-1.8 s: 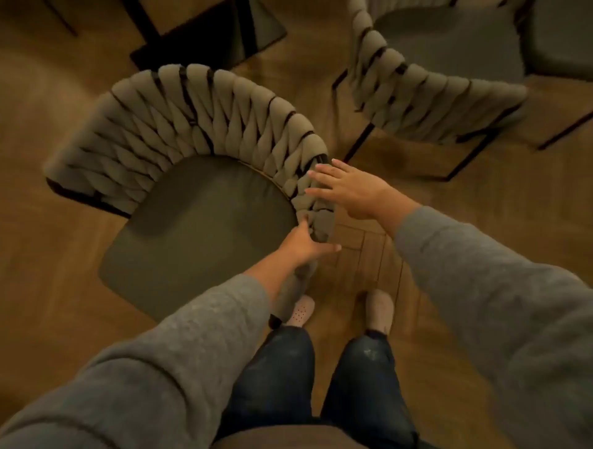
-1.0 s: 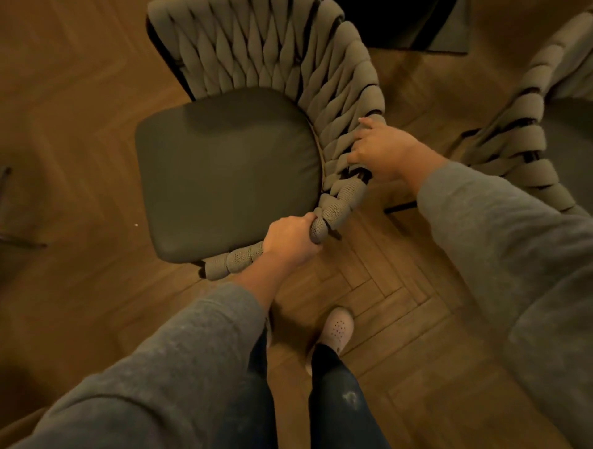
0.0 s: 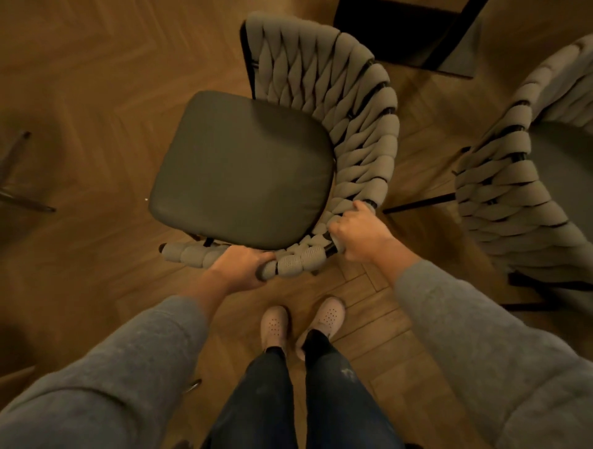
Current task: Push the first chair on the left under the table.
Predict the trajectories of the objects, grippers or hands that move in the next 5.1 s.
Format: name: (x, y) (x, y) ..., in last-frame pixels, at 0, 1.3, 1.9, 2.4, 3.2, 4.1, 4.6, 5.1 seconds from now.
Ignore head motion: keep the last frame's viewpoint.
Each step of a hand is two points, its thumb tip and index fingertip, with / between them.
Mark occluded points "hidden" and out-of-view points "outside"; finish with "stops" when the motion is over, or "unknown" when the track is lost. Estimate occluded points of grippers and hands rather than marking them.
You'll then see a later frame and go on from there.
woven chair with grey seat: (273, 162) (284, 81) (290, 30) outside outside outside outside outside
left hand: (270, 276)/(276, 259) (315, 166)/(312, 149) (269, 119)/(280, 106) (260, 57)/(272, 54) outside outside outside (324, 16)/(340, 9)
right hand: (342, 246)/(337, 237) (358, 118)/(354, 113) (338, 97)/(339, 94) (321, 67)/(327, 65) (379, 7)/outside (395, 9)/(405, 15) outside/(445, 1) (371, 24)/(367, 14)

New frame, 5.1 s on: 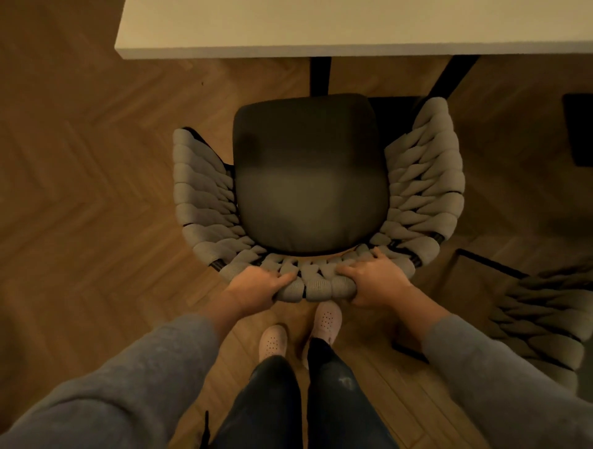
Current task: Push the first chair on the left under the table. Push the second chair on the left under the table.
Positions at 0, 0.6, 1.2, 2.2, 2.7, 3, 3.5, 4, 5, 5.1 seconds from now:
woven chair with grey seat: (313, 190) (331, 148) (330, 139) (357, 143) stops
woven chair with grey seat: (547, 324) (547, 324) (547, 324) (547, 324) outside outside (578, 374) (513, 361) (561, 309) (564, 304)
left hand: (282, 287)/(299, 265) (294, 223)/(311, 206) (297, 207)/(314, 191) (528, 337)/outside (575, 302)/outside (558, 303)/(567, 309) (492, 342)/(498, 339) (411, 369)/(445, 364) (535, 409)/(532, 384) (552, 415)/(545, 388)
right hand: (341, 296)/(332, 265) (354, 229)/(343, 214) (357, 210)/(346, 196) (576, 384)/outside (542, 343)/(580, 342) (551, 335)/(565, 336) (491, 381)/(501, 370) (435, 443)/(453, 431) outside outside

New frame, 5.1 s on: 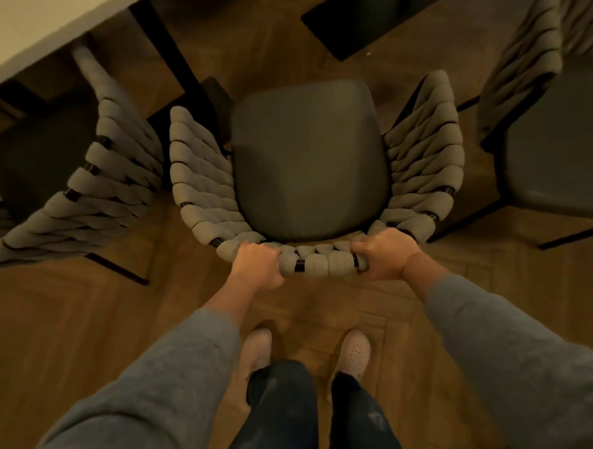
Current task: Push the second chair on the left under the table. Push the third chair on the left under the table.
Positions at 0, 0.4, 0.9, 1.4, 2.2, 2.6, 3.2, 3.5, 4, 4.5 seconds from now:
woven chair with grey seat: (313, 174) (298, 141) (280, 101) (279, 88) (258, 67) (234, 60) (230, 58) (226, 58) outside outside
left hand: (282, 266)/(279, 250) (303, 224)/(295, 214) (307, 165)/(297, 161) (306, 147)/(307, 129) (267, 123)/(271, 106) (242, 113)/(245, 97) (234, 105)/(237, 90) (236, 110)/(238, 95) (342, 42)/(333, 22) (494, 36)/(530, 1)
right hand: (353, 266)/(349, 250) (372, 194)/(363, 188) (364, 121)/(356, 128) (367, 91)/(346, 97) (335, 76)/(318, 81) (305, 63)/(291, 70) (293, 57)/(280, 63) (298, 64)/(277, 62) (371, 13)/outside (570, 49)/outside

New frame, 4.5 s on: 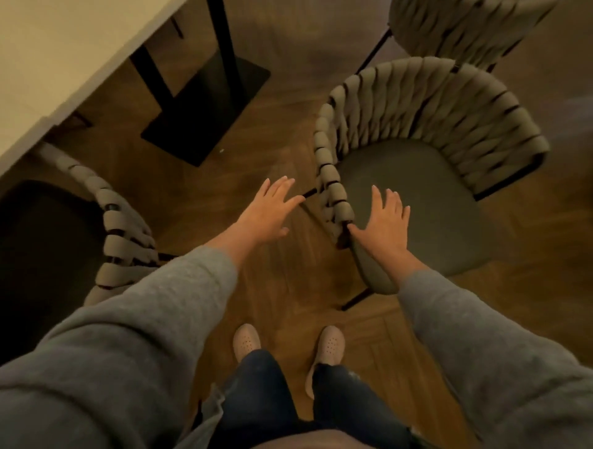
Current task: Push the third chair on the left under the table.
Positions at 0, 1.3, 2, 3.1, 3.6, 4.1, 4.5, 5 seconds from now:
woven chair with grey seat: (422, 181) (422, 181) (422, 181) (406, 173) (370, 138) (342, 108) (342, 104) (322, 119)
left hand: (287, 227)/(303, 192) (325, 83)/(360, 83) (381, 44)/(404, 58) (417, 73)/(411, 87) (401, 45)/(394, 59) (393, 27)/(380, 41) (399, 32)/(381, 41) (397, 56)/(385, 63)
right hand: (350, 222)/(379, 184) (334, 102)/(370, 117) (371, 61)/(385, 99) (359, 88)/(358, 100) (343, 48)/(341, 56) (339, 9)/(337, 27) (315, 11)/(318, 28) (314, 21)/(314, 37)

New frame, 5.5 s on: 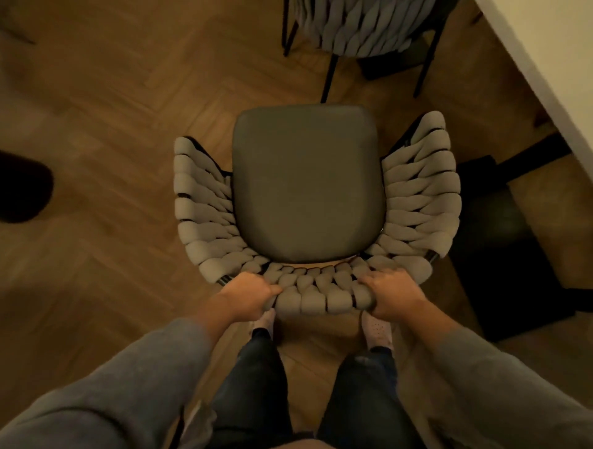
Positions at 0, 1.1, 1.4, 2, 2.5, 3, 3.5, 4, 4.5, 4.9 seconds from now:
woven chair with grey seat: (312, 199) (302, 225) (326, 204) (369, 170) (376, 156) (408, 144) (430, 122) (429, 107) (432, 110) (433, 110)
left hand: (269, 301)/(279, 292) (192, 250)/(208, 254) (220, 212)/(236, 220) (266, 164)/(285, 172) (272, 157)/(291, 163) (312, 126)/(325, 135) (343, 96)/(361, 106) (352, 66)/(369, 76) (352, 70)/(371, 79) (341, 79)/(372, 84)
right hand: (365, 304)/(356, 279) (249, 334)/(256, 325) (268, 296)/(275, 290) (311, 251)/(318, 231) (329, 232)/(326, 221) (354, 204)/(354, 195) (374, 166)/(379, 160) (374, 140)/(378, 139) (378, 145)/(383, 138) (379, 150)/(408, 131)

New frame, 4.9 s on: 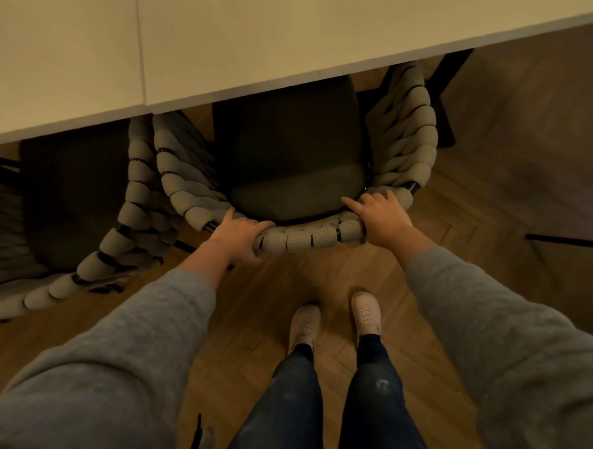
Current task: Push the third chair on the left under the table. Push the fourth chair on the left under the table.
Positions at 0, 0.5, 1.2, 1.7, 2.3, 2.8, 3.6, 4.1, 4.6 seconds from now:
woven chair with grey seat: (293, 159) (386, 142) stops
woven chair with green seat: outside outside outside outside outside outside outside (588, 305) (540, 233)
left hand: (267, 258)/(276, 222) (429, 265)/(442, 224) outside outside outside outside outside outside outside
right hand: (361, 229)/(344, 196) (480, 265)/(512, 218) outside outside outside outside outside outside outside

